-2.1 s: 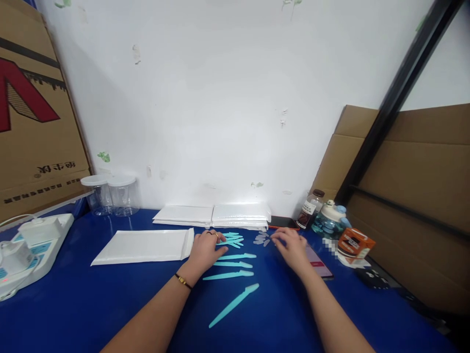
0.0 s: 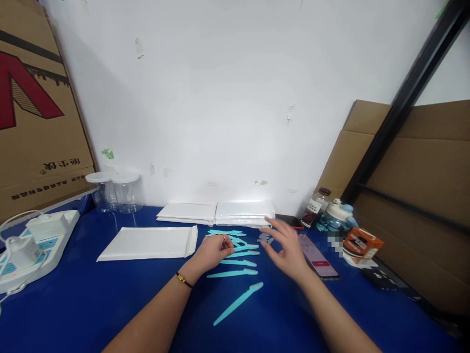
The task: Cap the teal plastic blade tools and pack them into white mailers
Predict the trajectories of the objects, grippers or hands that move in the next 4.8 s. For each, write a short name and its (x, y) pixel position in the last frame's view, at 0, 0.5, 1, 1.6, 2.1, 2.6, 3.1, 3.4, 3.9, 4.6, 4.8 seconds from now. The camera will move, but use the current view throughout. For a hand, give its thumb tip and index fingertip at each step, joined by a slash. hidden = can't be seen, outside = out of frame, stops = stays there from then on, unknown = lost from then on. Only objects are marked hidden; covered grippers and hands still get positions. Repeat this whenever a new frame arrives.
teal blade tool: hidden hidden hidden hidden hidden (221, 241) (229, 239) (233, 240) (235, 243) (240, 253) (240, 253)
clear plastic blade cap: hidden hidden hidden hidden hidden (270, 242) (253, 236) (248, 241) (247, 244) (251, 251) (254, 254)
left hand: (234, 250)/(231, 252) (229, 256)/(229, 258) (233, 231)/(233, 238) (242, 239)/(242, 238) (234, 240)/(233, 234) (225, 245)/(224, 245) (229, 239)/(229, 241) (230, 241)/(230, 242) (233, 243)/(232, 245) (212, 218)/(228, 222) (219, 225)/(223, 226)

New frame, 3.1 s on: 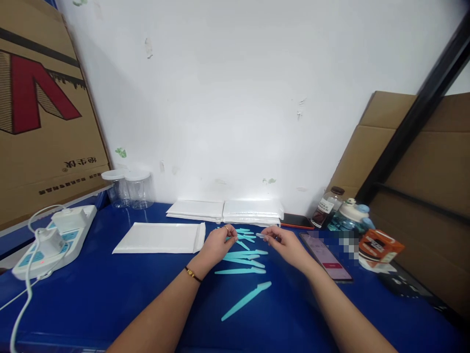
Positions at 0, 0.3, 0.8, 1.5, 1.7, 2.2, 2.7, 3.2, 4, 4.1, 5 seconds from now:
teal blade tool: (236, 237) (241, 239) (242, 241) (248, 252) (248, 252) (248, 252) (248, 252) (248, 252) (248, 252) (248, 252) hidden
clear plastic blade cap: (261, 235) (256, 240) (255, 243) (259, 250) (262, 253) (262, 253) hidden hidden hidden hidden hidden
teal blade tool: hidden hidden hidden hidden hidden hidden hidden hidden (232, 237) (233, 238) (242, 238)
clear plastic blade cap: hidden hidden hidden hidden hidden hidden hidden hidden hidden (274, 235) (261, 239)
left hand: (237, 238)/(236, 239) (238, 239)/(238, 240) (241, 242)/(240, 243) (220, 216)/(236, 220) (227, 223)/(231, 224) (226, 211)/(233, 226) (254, 219)/(252, 207) (294, 227)/(294, 199) (228, 239)/(231, 238) (229, 240)/(232, 238) (240, 239)/(238, 239)
right hand: (266, 237)/(263, 237) (263, 240)/(259, 240) (258, 243)/(254, 243) (262, 249)/(258, 250) (266, 247)/(261, 244) (289, 236)/(272, 221) (278, 230)/(261, 214) (262, 232)/(252, 216) (280, 238)/(277, 238) (277, 239)/(273, 239) (266, 241)/(266, 242)

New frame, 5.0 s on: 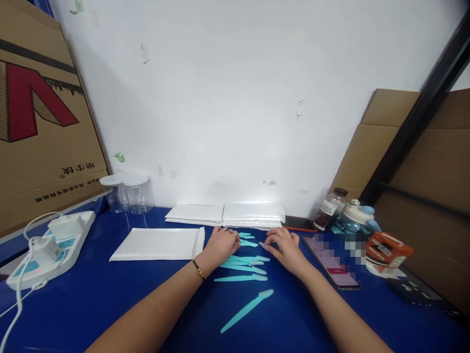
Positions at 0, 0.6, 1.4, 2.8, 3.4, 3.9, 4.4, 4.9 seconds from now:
teal blade tool: hidden hidden (238, 242) (244, 244) (244, 250) hidden hidden hidden
clear plastic blade cap: hidden hidden (273, 239) (261, 243) (257, 250) hidden hidden hidden
left hand: (240, 245)/(238, 244) (242, 247)/(240, 246) (237, 242)/(236, 242) (238, 243)/(237, 245) (241, 249)/(240, 251) (231, 238)/(230, 238) (231, 238)/(232, 240) (234, 241)/(235, 241)
right hand: (267, 246)/(267, 247) (265, 247)/(264, 247) (277, 240)/(275, 243) (265, 243)/(263, 243) (262, 248)/(260, 247) (279, 238)/(275, 237) (276, 244)/(270, 243) (274, 236)/(272, 236)

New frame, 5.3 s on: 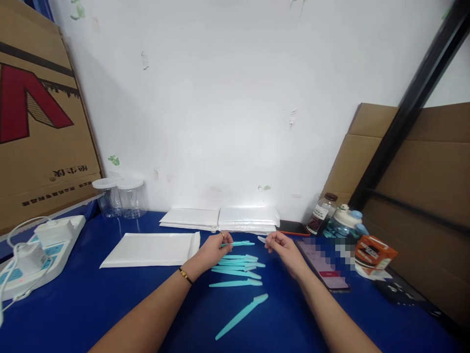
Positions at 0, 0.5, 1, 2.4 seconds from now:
right hand: (267, 239)/(268, 243) (266, 242)/(264, 242) (261, 249)/(259, 246) (280, 239)/(275, 235)

